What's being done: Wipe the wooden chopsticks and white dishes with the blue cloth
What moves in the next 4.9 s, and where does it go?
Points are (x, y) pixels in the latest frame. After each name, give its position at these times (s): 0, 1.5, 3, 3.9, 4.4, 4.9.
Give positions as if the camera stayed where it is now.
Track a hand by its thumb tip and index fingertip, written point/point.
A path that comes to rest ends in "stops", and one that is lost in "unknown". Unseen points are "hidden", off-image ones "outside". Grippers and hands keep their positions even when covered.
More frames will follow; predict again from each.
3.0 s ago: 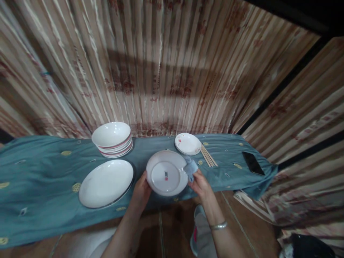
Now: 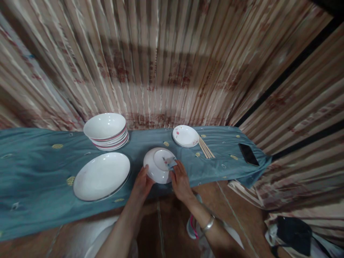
white plate with floral pattern: (160, 165) (162, 165) (170, 163) (167, 168) (161, 167) (160, 167)
light blue cloth: (171, 163) (176, 158) (163, 165) (180, 159) (179, 162) (171, 177)
left hand: (150, 163)/(151, 162) (154, 165)/(153, 163) (170, 182)/(168, 169) (165, 180)/(163, 169) (155, 169)/(151, 162) (154, 169)/(152, 160)
right hand: (172, 172)/(170, 163) (177, 159)/(175, 158) (165, 174)/(162, 164) (181, 154)/(178, 152) (178, 164)/(177, 158) (168, 183)/(172, 167)

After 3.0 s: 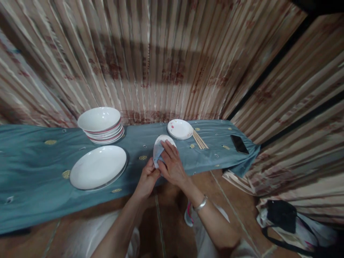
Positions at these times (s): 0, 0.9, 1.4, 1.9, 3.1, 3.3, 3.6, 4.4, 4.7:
white plate with floral pattern: (164, 150) (162, 156) (156, 156) (155, 156) (162, 157) (162, 155) (161, 156) (155, 154) (153, 153)
light blue cloth: (158, 153) (175, 150) (174, 153) (166, 165) (153, 139) (160, 134) (175, 147) (172, 158) (156, 158)
left hand: (165, 168)/(162, 157) (160, 166)/(158, 157) (150, 158)/(147, 152) (150, 158)/(147, 151) (158, 162)/(160, 157) (159, 162)/(162, 157) (156, 161)/(157, 155) (148, 155)/(146, 150) (148, 155)/(148, 153)
right hand: (160, 161)/(157, 153) (175, 145)/(173, 144) (173, 154)/(172, 150) (163, 171)/(167, 156) (152, 140)/(150, 139) (161, 133)/(162, 138) (170, 140)/(170, 145) (173, 156)/(174, 151) (157, 168)/(159, 154)

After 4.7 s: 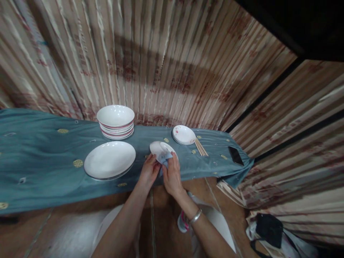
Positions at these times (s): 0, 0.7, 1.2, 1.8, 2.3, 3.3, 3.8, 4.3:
white plate with floral pattern: (163, 152) (168, 149) (186, 154) (184, 154) (183, 159) (180, 159) (181, 159) (183, 154)
light blue cloth: (164, 158) (170, 157) (204, 155) (199, 158) (188, 153) (162, 155) (176, 173) (197, 158)
left hand: (158, 153)/(158, 152) (163, 152)/(169, 156) (167, 157)/(163, 153) (174, 162)/(172, 158) (171, 165)/(170, 162) (168, 167)/(159, 156) (170, 167)/(159, 155) (170, 164)/(161, 152)
right hand: (165, 166)/(167, 154) (171, 163)/(172, 149) (200, 156)/(199, 153) (194, 156)/(194, 154) (184, 155)/(190, 148) (164, 159)/(159, 155) (179, 171)/(174, 175) (200, 156)/(196, 158)

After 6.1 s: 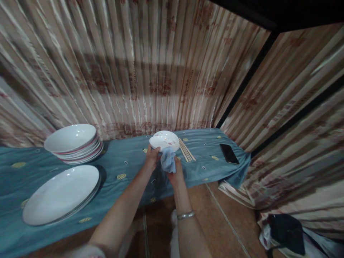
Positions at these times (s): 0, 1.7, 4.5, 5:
light blue cloth: (168, 160) (141, 171) (83, 218) (114, 209)
plain white plate with dark rim: (61, 194) (61, 194) (62, 194) (95, 180)
left hand: (160, 147)/(156, 142) (128, 168)/(117, 160) unknown
right hand: (171, 154)/(168, 152) (135, 166)/(133, 171) (89, 198)/(99, 178) (120, 190)/(127, 172)

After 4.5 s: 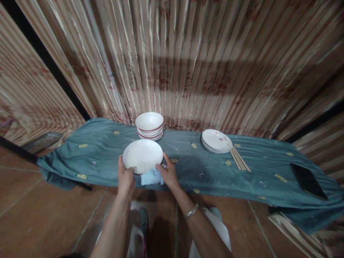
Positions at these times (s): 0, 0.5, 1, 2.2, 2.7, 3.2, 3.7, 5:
light blue cloth: (152, 177) (174, 180) (203, 175) (199, 153) (178, 154) (189, 174) (198, 161) (190, 176)
plain white plate with dark rim: (142, 156) (166, 154) (186, 160) (192, 164) (194, 164) (193, 163) (192, 164) (196, 161)
right hand: (157, 165)/(161, 153) (180, 168)/(183, 156) (214, 161)/(216, 156) (197, 162)/(195, 155) (183, 163)/(176, 157) (200, 180)/(193, 182) (203, 167)/(200, 160) (198, 179)/(190, 179)

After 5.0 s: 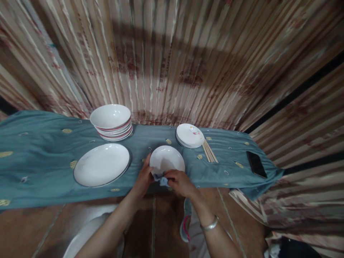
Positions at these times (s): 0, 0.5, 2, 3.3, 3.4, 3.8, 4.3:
light blue cloth: (162, 179) (173, 166) (174, 171) (161, 151) (157, 155) (157, 166) (165, 180)
right hand: (170, 181)/(161, 182) (180, 168)/(174, 166) (181, 173)/(177, 172) (162, 159)/(160, 150) (161, 161)/(156, 154) (161, 169)/(156, 168) (170, 181)/(166, 183)

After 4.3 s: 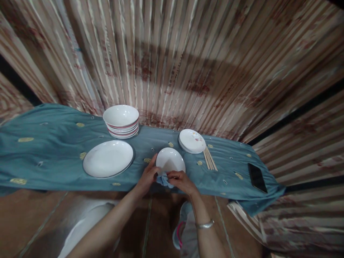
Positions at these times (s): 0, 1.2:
light blue cloth: (164, 180) (176, 164)
right hand: (169, 182)/(164, 183) (180, 167)/(176, 167)

